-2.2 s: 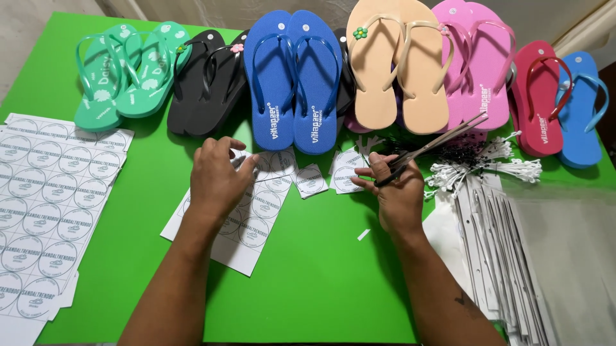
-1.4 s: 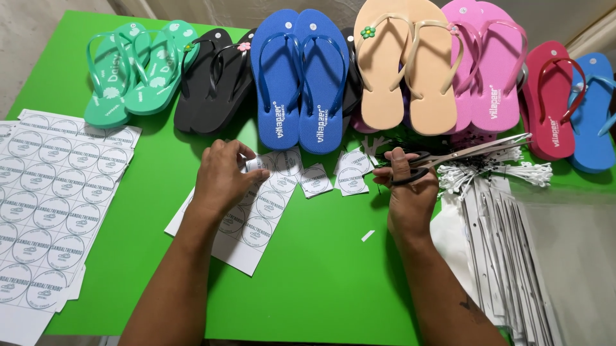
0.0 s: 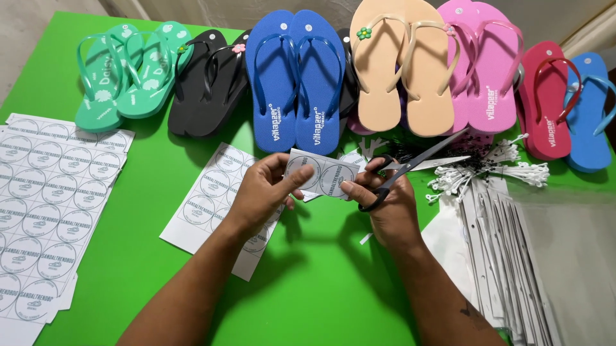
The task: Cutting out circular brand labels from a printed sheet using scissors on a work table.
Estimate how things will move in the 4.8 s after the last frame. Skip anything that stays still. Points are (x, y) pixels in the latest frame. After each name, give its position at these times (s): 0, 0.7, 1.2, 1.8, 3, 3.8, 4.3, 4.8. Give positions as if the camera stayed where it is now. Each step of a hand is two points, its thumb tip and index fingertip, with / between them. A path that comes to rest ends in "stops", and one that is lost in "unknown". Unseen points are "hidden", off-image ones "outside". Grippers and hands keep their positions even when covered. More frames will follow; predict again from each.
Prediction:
black-handled scissors: (402, 170) (333, 199) (321, 210) (319, 209) (318, 208) (317, 208) (316, 208) (313, 211)
printed paper label piece: (321, 175) (283, 137) (301, 154) (307, 158) (305, 157) (303, 156) (301, 155) (294, 160)
left hand: (312, 168)/(307, 166) (273, 143)/(274, 151) (291, 162)/(293, 161) (296, 166)/(296, 166) (294, 166)/(294, 167) (292, 164)/(292, 165) (291, 163)/(291, 162) (283, 156)/(286, 157)
right hand: (347, 183)/(369, 168) (335, 211)/(311, 237) (311, 237)/(316, 255) (308, 234)/(318, 257) (306, 233)/(320, 257) (304, 233)/(321, 256) (303, 233)/(321, 257) (298, 239)/(320, 259)

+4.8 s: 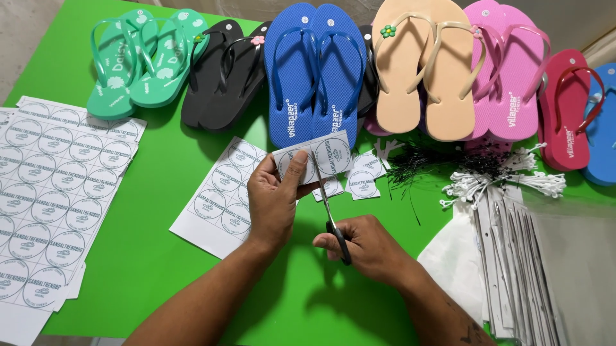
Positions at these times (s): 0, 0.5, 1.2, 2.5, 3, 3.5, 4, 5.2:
black-handled scissors: (328, 211) (330, 212) (330, 212) (329, 212) (330, 211) (329, 212) (324, 223) (420, 165)
printed paper label piece: (313, 159) (317, 161) (315, 161) (315, 165) (319, 167) (316, 168) (305, 146) (363, 167)
square printed paper label: hidden hidden hidden hidden hidden hidden (265, 160) (296, 182)
left hand: (303, 155)/(305, 155) (307, 158)/(308, 161) (307, 159)/(309, 156) (306, 158)/(305, 166) (310, 157)/(307, 169) (316, 159)/(305, 169) (289, 143)/(270, 139) (301, 181)/(297, 174)
right hand: (313, 239)/(333, 260) (317, 240)/(334, 258) (315, 241)/(335, 259) (313, 240)/(336, 259) (315, 237)/(331, 256) (313, 237)/(333, 256) (315, 253)/(341, 265) (378, 175)/(398, 168)

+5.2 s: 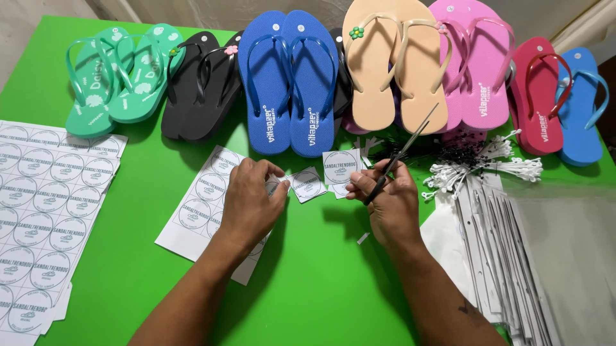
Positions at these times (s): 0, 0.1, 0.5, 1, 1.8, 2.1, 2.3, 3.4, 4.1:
black-handled scissors: (397, 160) (394, 158) (386, 171) (403, 175) (336, 195) (322, 209) stops
printed paper label piece: (342, 166) (340, 167) (321, 178) (327, 176) (283, 157) (281, 162) (285, 165) (288, 171) (287, 171)
left hand: (283, 184)/(278, 177) (289, 176)/(285, 167) (322, 188)/(311, 193) (287, 161)/(310, 173) (299, 161)/(293, 160) (297, 164)/(297, 161) (301, 170)/(303, 166) (302, 177)/(304, 173) (301, 176)/(303, 172)
right hand: (356, 173)/(376, 165) (353, 174)/(374, 166) (339, 186)/(359, 175) (351, 176)/(371, 169) (322, 208)/(318, 229) (308, 229)/(326, 248) (306, 234)/(330, 250) stops

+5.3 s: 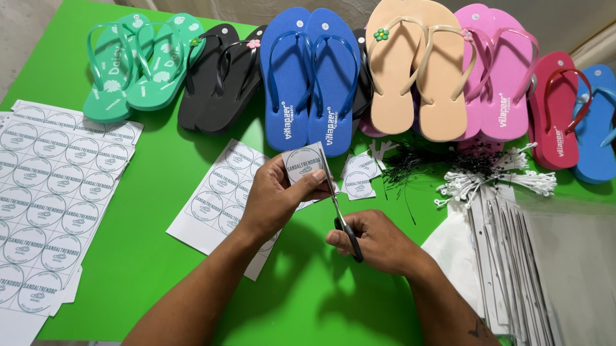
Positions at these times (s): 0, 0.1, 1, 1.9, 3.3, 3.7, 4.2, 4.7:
black-handled scissors: (338, 210) (337, 210) (336, 210) (336, 208) (335, 208) (332, 208) (333, 204) (380, 181)
printed paper label piece: (304, 164) (303, 165) (303, 165) (302, 165) (303, 171) (301, 172) (303, 173) (308, 179)
left hand: (322, 169)/(320, 167) (316, 160)/(315, 166) (313, 160)/(310, 168) (312, 159)/(309, 167) (310, 159)/(310, 167) (310, 157)/(310, 164) (311, 159)/(310, 164) (319, 164)/(318, 169)
right hand: (326, 233)/(344, 253) (325, 233)/(343, 254) (324, 233)/(342, 252) (322, 232)/(343, 253) (321, 232)/(342, 252) (319, 233)/(341, 253) (319, 228)/(341, 248) (362, 176)/(352, 209)

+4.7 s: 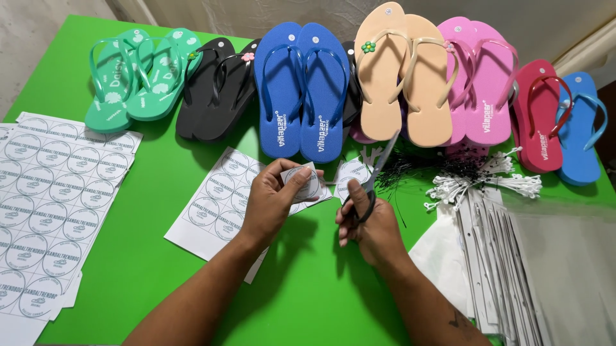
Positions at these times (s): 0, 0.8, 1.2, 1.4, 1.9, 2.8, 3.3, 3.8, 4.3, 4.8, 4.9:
black-handled scissors: (370, 185) (400, 183) (404, 185) (400, 184) (397, 188) (391, 191) (328, 212) stops
printed paper label piece: (300, 183) (333, 179) (328, 183) (327, 184) (328, 196) (323, 179) (299, 161) stops
left hand: (310, 169)/(310, 173) (322, 175)/(319, 175) (320, 183)/(316, 187) (319, 184)/(315, 188) (320, 191)/(315, 193) (323, 186)/(319, 191) (302, 165)/(301, 172) stops
right hand: (353, 180)/(344, 212) (345, 190)/(367, 183) (350, 185)/(373, 180) (348, 187)/(371, 180) (345, 188)/(370, 179) (338, 194)/(357, 186) (315, 225)/(321, 249) stops

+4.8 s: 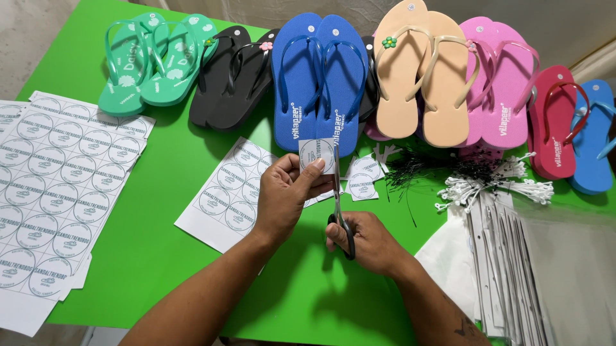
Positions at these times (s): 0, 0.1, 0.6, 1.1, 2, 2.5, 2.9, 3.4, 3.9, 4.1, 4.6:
black-handled scissors: (338, 205) (338, 205) (337, 203) (337, 203) (402, 183) (418, 184) (429, 184) (410, 174) (421, 176) (389, 176) (408, 175)
printed paper label piece: (317, 156) (316, 156) (315, 155) (315, 156) (324, 158) (350, 177) (354, 185) (319, 156) (315, 168) stops
left hand: (323, 159)/(319, 169) (323, 158)/(318, 169) (322, 158)/(318, 168) (321, 158)/(317, 168) (330, 162)/(328, 168) (312, 151)/(336, 166) (339, 191)/(336, 188) (307, 166)/(307, 167) (304, 175)/(307, 176) stops
right hand: (324, 222)/(330, 245) (325, 222)/(331, 245) (323, 222)/(329, 246) (322, 223)/(331, 248) (354, 189)/(363, 186) (362, 187)/(384, 180) (373, 181)/(395, 176) (358, 180)/(374, 177) (375, 185)/(368, 172) (350, 199)/(341, 187) (364, 190)/(353, 175)

